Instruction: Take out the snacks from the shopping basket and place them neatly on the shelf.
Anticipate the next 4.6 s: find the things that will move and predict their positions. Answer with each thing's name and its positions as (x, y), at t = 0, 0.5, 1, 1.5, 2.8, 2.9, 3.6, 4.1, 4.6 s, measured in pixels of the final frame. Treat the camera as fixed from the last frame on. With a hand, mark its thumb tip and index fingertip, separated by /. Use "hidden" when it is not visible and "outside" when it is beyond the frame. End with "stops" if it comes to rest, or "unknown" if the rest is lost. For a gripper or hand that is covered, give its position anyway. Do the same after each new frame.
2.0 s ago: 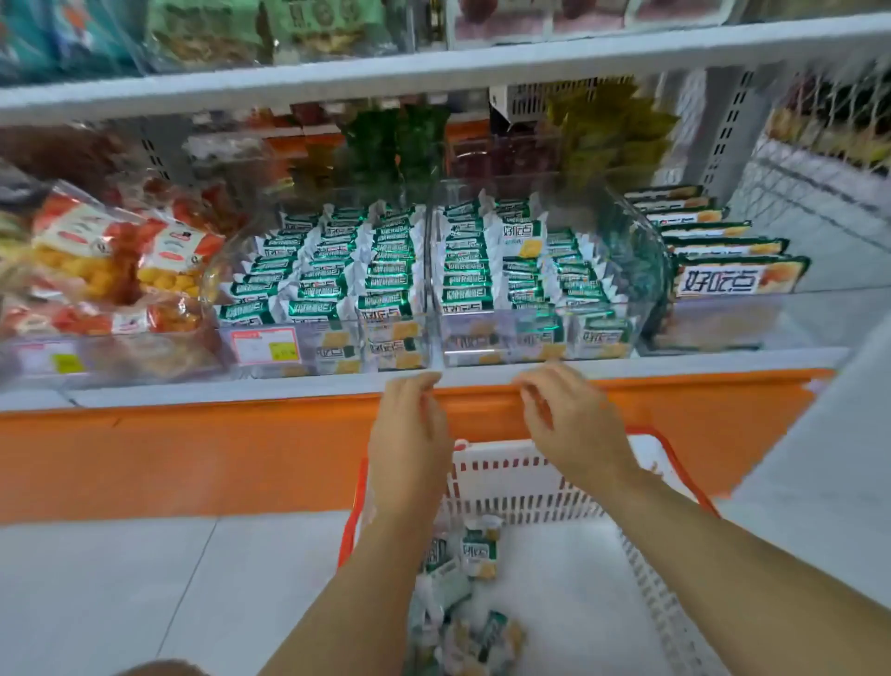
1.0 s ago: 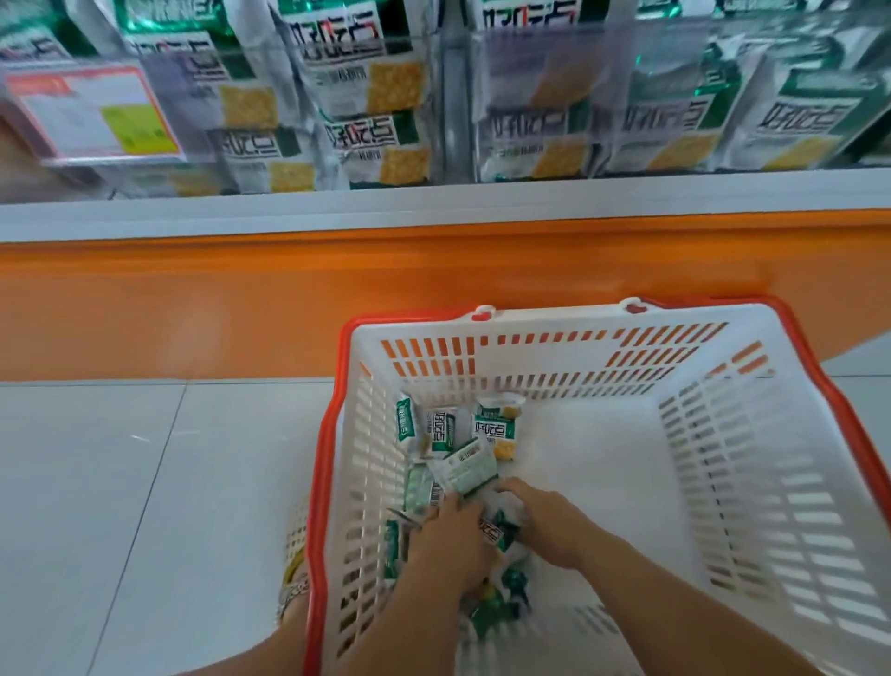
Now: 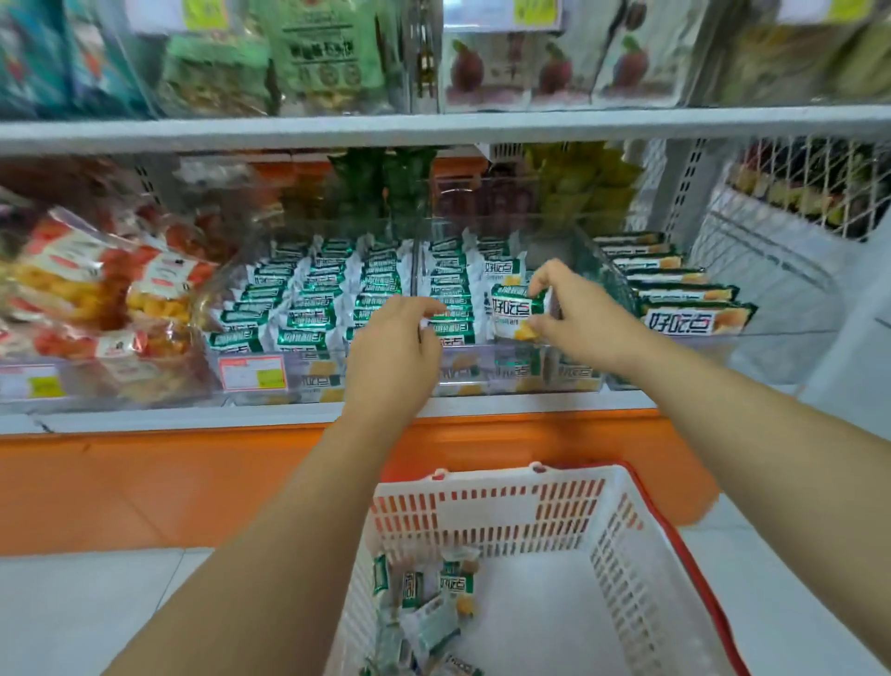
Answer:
small green-and-white cracker packet: (515, 311) (495, 282) (502, 278) stops
small green-and-white cracker packet: hidden hidden hidden hidden (496, 441) (503, 408) (506, 300) (504, 298) (501, 280)
left hand: (426, 319)/(439, 297) (421, 317)/(421, 298) (412, 337)/(420, 320) (433, 555)/(439, 528) (495, 428)/(477, 398) (498, 393)/(481, 361) (434, 327)/(441, 308) (427, 342)/(436, 326) (439, 529)/(447, 512)
right hand: (526, 315)/(528, 297) (510, 284)/(507, 269) (520, 293)/(516, 264) (515, 558)/(505, 533) (495, 461)/(493, 434) (509, 423)/(503, 400) (510, 299)/(505, 285) (524, 302)/(509, 281) (498, 544)/(498, 520)

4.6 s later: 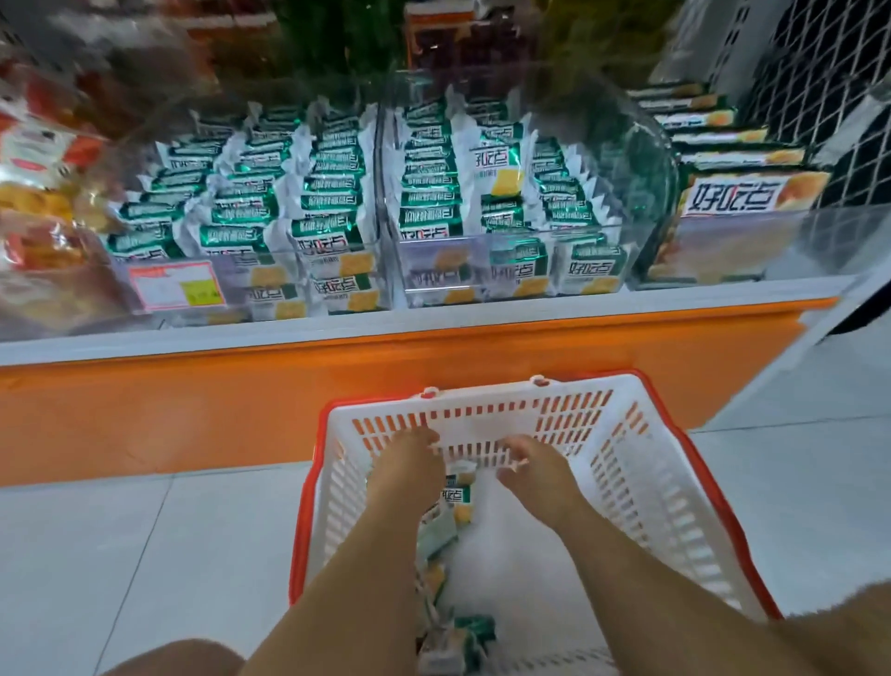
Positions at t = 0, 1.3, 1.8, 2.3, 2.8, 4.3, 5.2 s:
small green-and-white cracker packet: hidden (486, 316) (545, 186) (501, 178) (505, 186) (504, 161) (504, 161)
small green-and-white cracker packet: (457, 498) (457, 498) (457, 498) (457, 498) (457, 498) (484, 439) (532, 163)
left hand: (431, 453)/(439, 433) (466, 316)/(460, 301) (494, 151)/(483, 115) (422, 227)/(427, 204) (399, 246)/(407, 224) (466, 436)/(460, 417) (432, 237)/(424, 179)
right hand: (496, 465)/(496, 439) (527, 306)/(524, 263) (567, 175)/(563, 118) (507, 176)/(501, 147) (513, 189)/(504, 146) (491, 460)/(486, 432) (543, 179)/(543, 149)

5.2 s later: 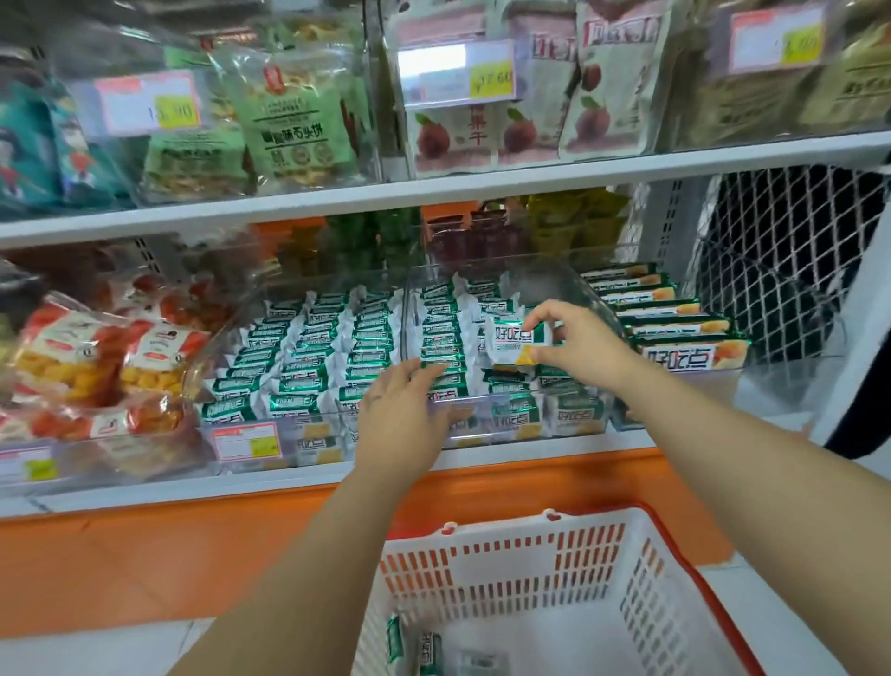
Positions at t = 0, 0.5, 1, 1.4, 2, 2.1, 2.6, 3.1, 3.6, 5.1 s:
small green-and-white cracker packet: (517, 342) (502, 359) (504, 362) (504, 362) (504, 362) (504, 362) (504, 362) (504, 362) hidden hidden
small green-and-white cracker packet: (482, 663) (482, 663) (482, 663) (482, 663) outside (496, 670) (517, 573) (545, 441) (524, 348) hidden
left hand: (444, 400)/(438, 356) (438, 419)/(437, 385) (436, 489)/(449, 465) (440, 641)/(451, 600) (469, 675)/(475, 649) (486, 666)/(488, 647) (521, 566)/(506, 566) (543, 441)/(527, 399) (471, 378)/(472, 344) outside
right hand: (526, 353)/(523, 333) (508, 372)/(505, 354) (532, 449)/(531, 442) (509, 649)/(509, 624) outside/(480, 655) outside/(484, 653) (519, 546)/(519, 536) (549, 437)/(556, 402) (531, 350)/(526, 327) outside

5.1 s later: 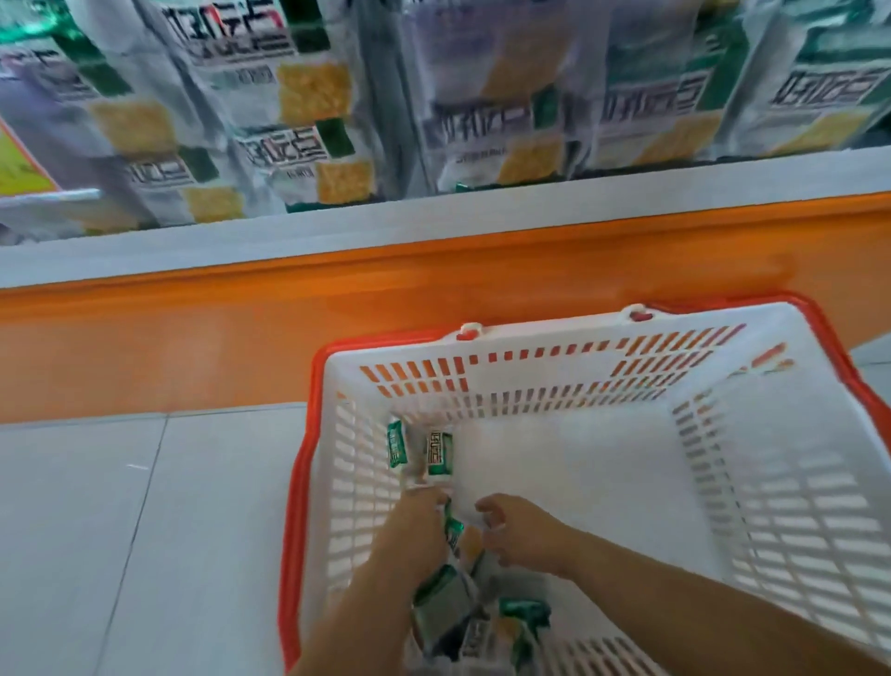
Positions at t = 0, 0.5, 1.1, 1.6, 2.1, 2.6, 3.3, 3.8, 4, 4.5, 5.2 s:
small green-and-white cracker packet: (464, 539) (515, 483) (762, 294) outside outside stops
small green-and-white cracker packet: hidden hidden hidden outside outside outside (520, 546) (554, 460) (645, 422) hidden outside
left hand: (437, 511)/(450, 494) (476, 490)/(473, 447) (774, 263)/(776, 170) (579, 128)/outside (573, 154)/outside (450, 335)/(485, 296) (494, 543)/(496, 517) (557, 469)/(548, 426) (631, 434)/(622, 375) unknown
right hand: (475, 530)/(476, 501) (521, 470)/(534, 480) (829, 299)/(885, 236) outside outside (738, 278)/(694, 268) (525, 544)/(537, 511) (555, 439)/(560, 409) (625, 372)/(626, 334) unknown

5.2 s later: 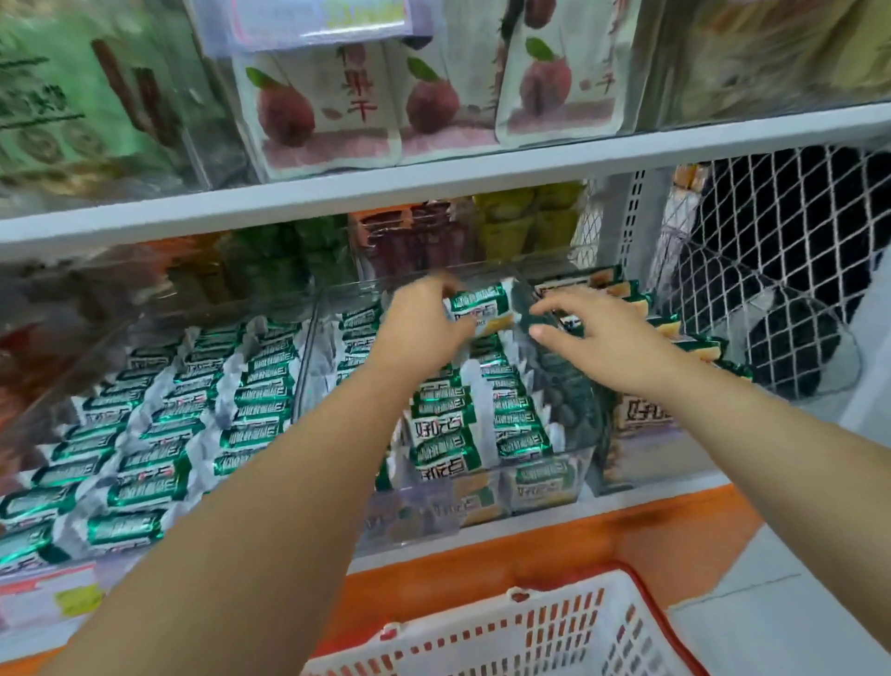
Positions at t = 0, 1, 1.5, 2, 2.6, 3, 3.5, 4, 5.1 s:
small green-and-white cracker packet: (482, 309) (480, 306) (475, 326) (475, 326) (475, 326) (475, 326) hidden hidden hidden
small green-and-white cracker packet: outside outside outside outside outside (565, 646) (492, 395) (500, 292) (480, 322)
left hand: (473, 312)/(463, 285) (467, 303)/(463, 290) (443, 636)/(454, 606) outside outside outside (513, 402)/(473, 382) (493, 297)/(482, 261) (451, 460)/(464, 427)
right hand: (530, 329)/(525, 308) (536, 336)/(527, 319) (528, 663)/(513, 655) outside outside (582, 662)/(562, 583) (527, 466)/(539, 384) (573, 375)/(562, 342) (541, 440)/(526, 424)

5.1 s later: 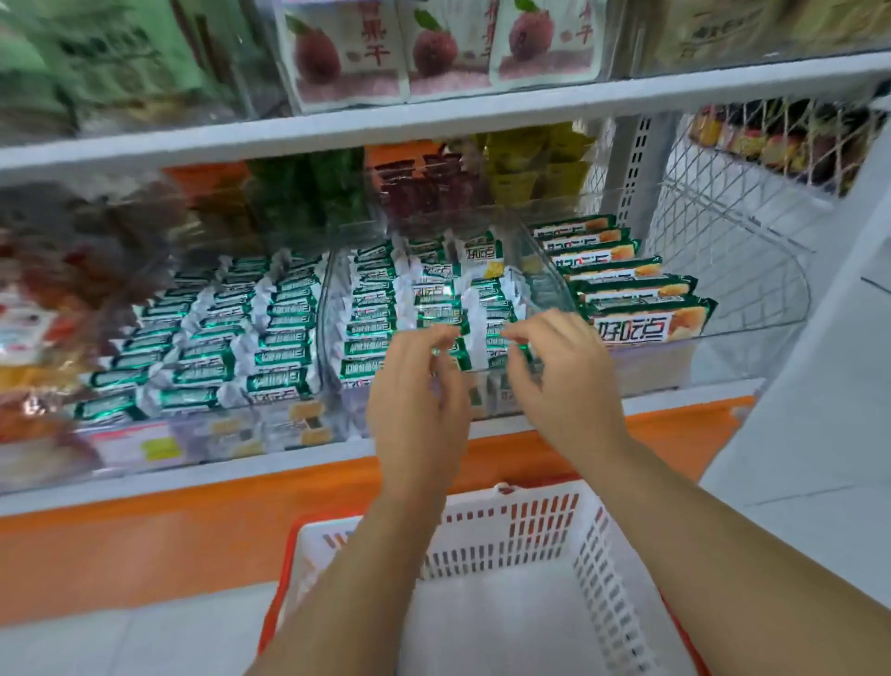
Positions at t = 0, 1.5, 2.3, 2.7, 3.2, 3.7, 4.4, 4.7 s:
small green-and-white cracker packet: hidden (436, 588) (466, 406) (499, 256) (493, 266) (495, 264) hidden hidden
left hand: (443, 349)/(455, 325) (411, 570)/(421, 573) (464, 393)/(469, 342) (492, 252)/(489, 235) (490, 259)/(483, 247) (485, 248)/(487, 236) (363, 624)/(375, 609) outside/(378, 639)
right hand: (518, 344)/(508, 332) (439, 604)/(436, 576) (477, 380)/(494, 331) (543, 342)/(555, 301) (564, 337)/(555, 311) (559, 352)/(548, 331) (425, 633)/(425, 619) (429, 662)/(432, 650)

